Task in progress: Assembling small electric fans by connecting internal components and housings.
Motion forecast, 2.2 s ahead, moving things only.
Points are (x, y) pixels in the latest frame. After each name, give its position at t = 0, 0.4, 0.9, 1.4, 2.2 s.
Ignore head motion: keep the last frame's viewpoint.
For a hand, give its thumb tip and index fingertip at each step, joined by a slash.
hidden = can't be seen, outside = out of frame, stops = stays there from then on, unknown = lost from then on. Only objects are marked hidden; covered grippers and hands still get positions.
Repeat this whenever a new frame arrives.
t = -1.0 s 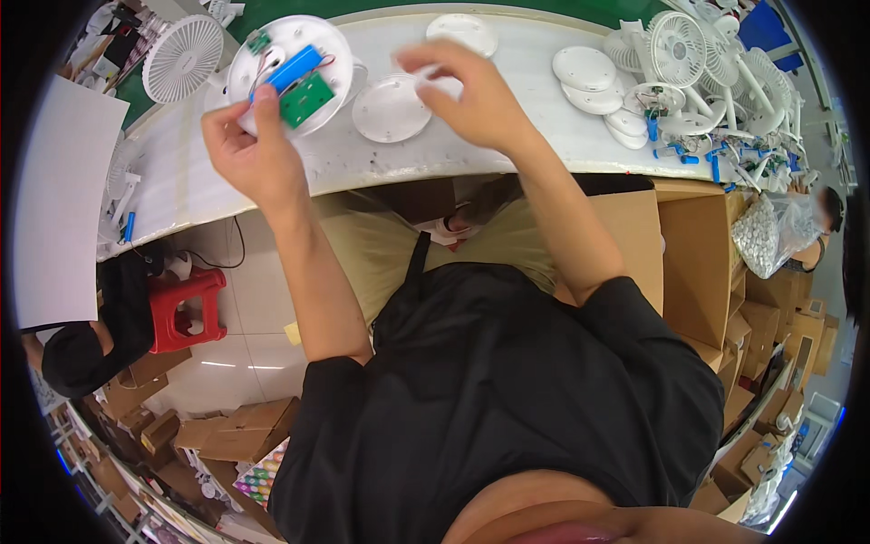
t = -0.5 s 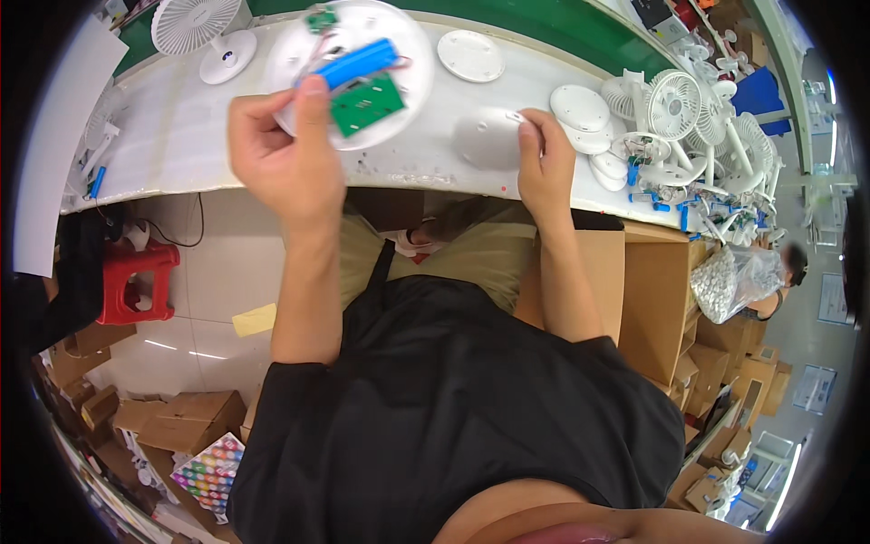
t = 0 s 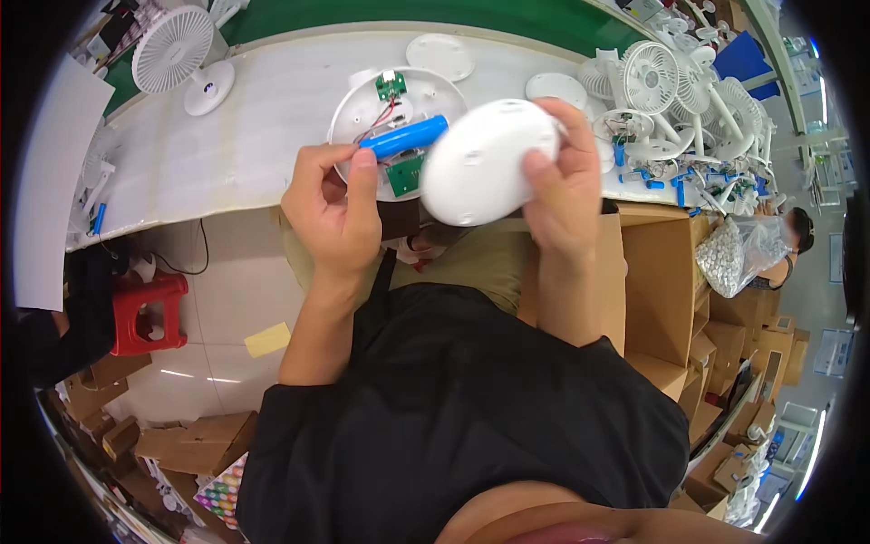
small white desk fan with battery and circuit boards in its base: (397, 129) (366, 97) (371, 110) (377, 141) (331, 82)
round white base cover: (487, 160) (403, 148) (393, 165) (395, 194) (338, 141)
left hand: (371, 157)/(355, 157) (362, 178)/(353, 166) (347, 201)/(322, 156) (352, 219)/(336, 174) (332, 149)/(321, 118)
right hand: (530, 157)/(541, 102) (433, 138)/(437, 84) (417, 165)/(422, 112) (415, 204)/(422, 141) (353, 139)/(341, 110)

